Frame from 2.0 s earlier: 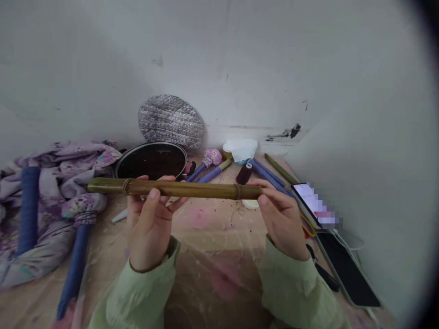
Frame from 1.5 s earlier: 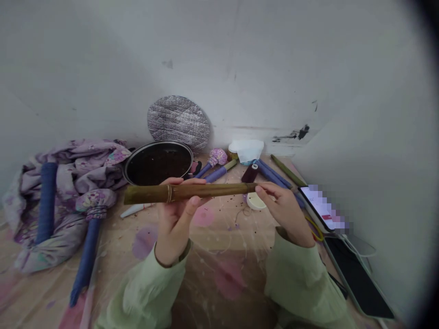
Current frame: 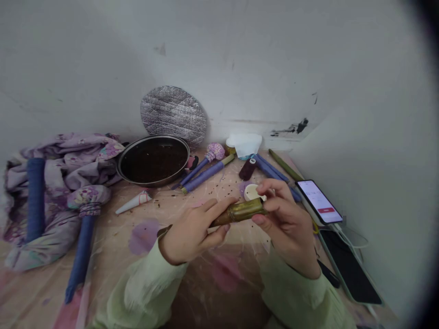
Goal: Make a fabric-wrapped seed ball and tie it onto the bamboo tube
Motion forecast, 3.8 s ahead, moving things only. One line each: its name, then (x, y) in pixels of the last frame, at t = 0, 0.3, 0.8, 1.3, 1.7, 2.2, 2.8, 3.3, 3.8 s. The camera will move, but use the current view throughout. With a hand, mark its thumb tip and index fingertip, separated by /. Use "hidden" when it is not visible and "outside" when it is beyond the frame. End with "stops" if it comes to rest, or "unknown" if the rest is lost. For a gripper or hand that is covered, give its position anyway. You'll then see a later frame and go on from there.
green bamboo tube: (223, 217) (221, 220) (226, 214) (253, 200) (209, 202) (108, 237) (136, 285) (151, 239) (153, 240)
thin piece of twine: hidden hidden hidden hidden hidden (210, 209) (216, 234) (224, 229) (229, 227)
left hand: (227, 227)/(238, 200) (225, 234)/(238, 204) (233, 228)/(237, 195) (208, 224)/(207, 207) (148, 242)/(164, 209) outside/(28, 244) (191, 241)/(178, 258) (203, 235)/(199, 240) (215, 235)/(206, 236)
right hand: (253, 214)/(263, 222) (252, 219)/(262, 228) (264, 206)/(268, 212) (328, 181)/(333, 179) (292, 178)/(292, 178) (215, 212)/(215, 211) (233, 243)/(223, 247) (186, 275)/(198, 259) (245, 223)/(241, 241)

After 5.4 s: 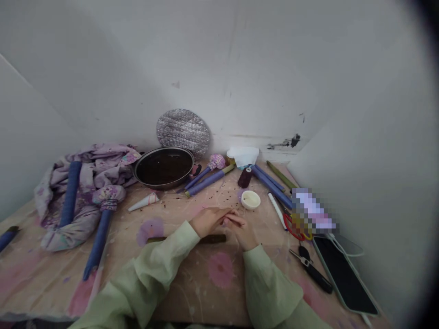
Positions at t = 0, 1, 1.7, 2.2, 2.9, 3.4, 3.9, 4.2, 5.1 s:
large lilac floral cloth: (89, 181) (89, 181) (89, 181) (89, 181) (89, 181) (83, 167) (95, 160) (96, 162) (91, 160)
left hand: (226, 221)/(233, 212) (230, 250)/(238, 237) (180, 230)/(190, 225) (123, 200)/(121, 190) (111, 194)/(111, 191) (133, 162)/(129, 157) (90, 135)/(90, 130) (99, 144)/(89, 138) (57, 110)/(63, 113)
right hand: (225, 220)/(221, 218) (207, 252)/(201, 253) (238, 226)/(236, 220) (240, 226)/(241, 221) (242, 225)/(241, 225) (233, 231)/(236, 241) stops

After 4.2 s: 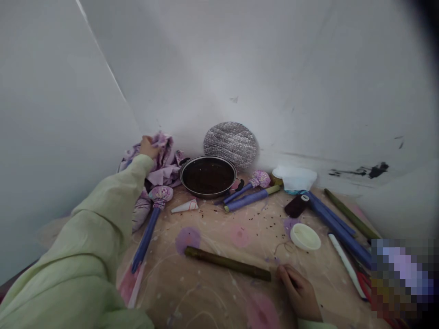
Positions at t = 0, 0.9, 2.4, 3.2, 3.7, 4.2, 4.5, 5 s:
pink floral fabric piece: hidden hidden hidden hidden (200, 181) (191, 168) (178, 174) (189, 187)
left hand: (161, 147)/(155, 141) (142, 118)/(144, 121) (183, 172)/(182, 169) unknown
right hand: (279, 271)/(282, 285) (279, 270)/(282, 284) (280, 272)/(280, 285) (279, 271)/(279, 282) (280, 269)/(281, 284) (281, 268)/(281, 282) (256, 245)/(253, 255) (194, 171)/(195, 170)

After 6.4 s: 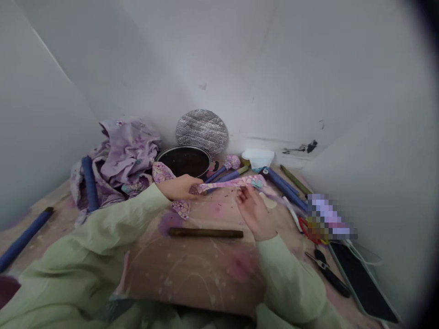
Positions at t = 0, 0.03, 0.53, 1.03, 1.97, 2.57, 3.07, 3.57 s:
pink floral fabric piece: (195, 187) (196, 188) (179, 192) (185, 197) (182, 195) (176, 195) (182, 189) (179, 185)
red and yellow scissors: (311, 228) (311, 228) (311, 228) (311, 228) (307, 222) (306, 222) (259, 241) (243, 249)
left hand: (200, 199)/(203, 195) (201, 198)/(203, 195) (220, 225)/(215, 223) (217, 226)/(224, 222) (203, 213)/(204, 213) (196, 207)/(198, 207) (235, 201)/(236, 206) (204, 183)/(208, 183)
right hand: (247, 187)/(248, 189) (252, 191)/(254, 193) (246, 235)/(247, 227) (255, 230)/(251, 226) (304, 226)/(311, 228) (293, 227)/(293, 225) (266, 233)/(246, 254) (249, 238)/(234, 263)

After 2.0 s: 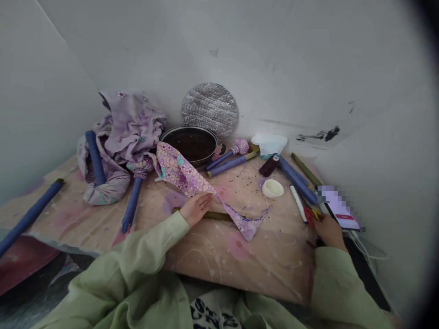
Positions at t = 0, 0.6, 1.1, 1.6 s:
pink floral fabric piece: (187, 176) (181, 175) (186, 170) (184, 166)
red and yellow scissors: (312, 213) (317, 213) (264, 227) (246, 233)
left hand: (207, 195)/(208, 196) (200, 188)/(202, 189) (241, 186)/(241, 191) (209, 165)/(214, 166)
right hand: (309, 216)/(315, 219) (302, 217)/(301, 214) (273, 220)/(249, 238) (254, 223)/(235, 244)

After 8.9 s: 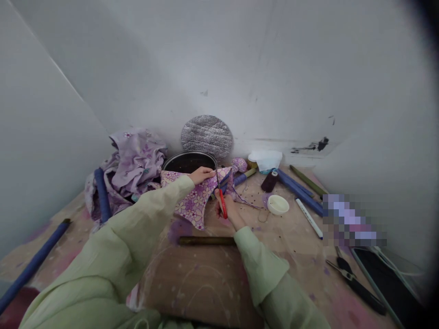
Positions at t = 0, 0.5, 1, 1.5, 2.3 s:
pink floral fabric piece: (195, 196) (195, 199) (194, 199) (188, 193) (184, 187)
red and yellow scissors: (221, 196) (222, 198) (223, 197) (236, 201) (284, 225)
left hand: (219, 174)/(211, 179) (219, 178)/(210, 182) (218, 180)/(210, 185) (231, 184)/(234, 178) (235, 192)/(241, 192)
right hand: (213, 190)/(214, 205) (214, 189)/(212, 202) (217, 188)/(220, 206) (231, 191)/(231, 212) (298, 222)/(279, 240)

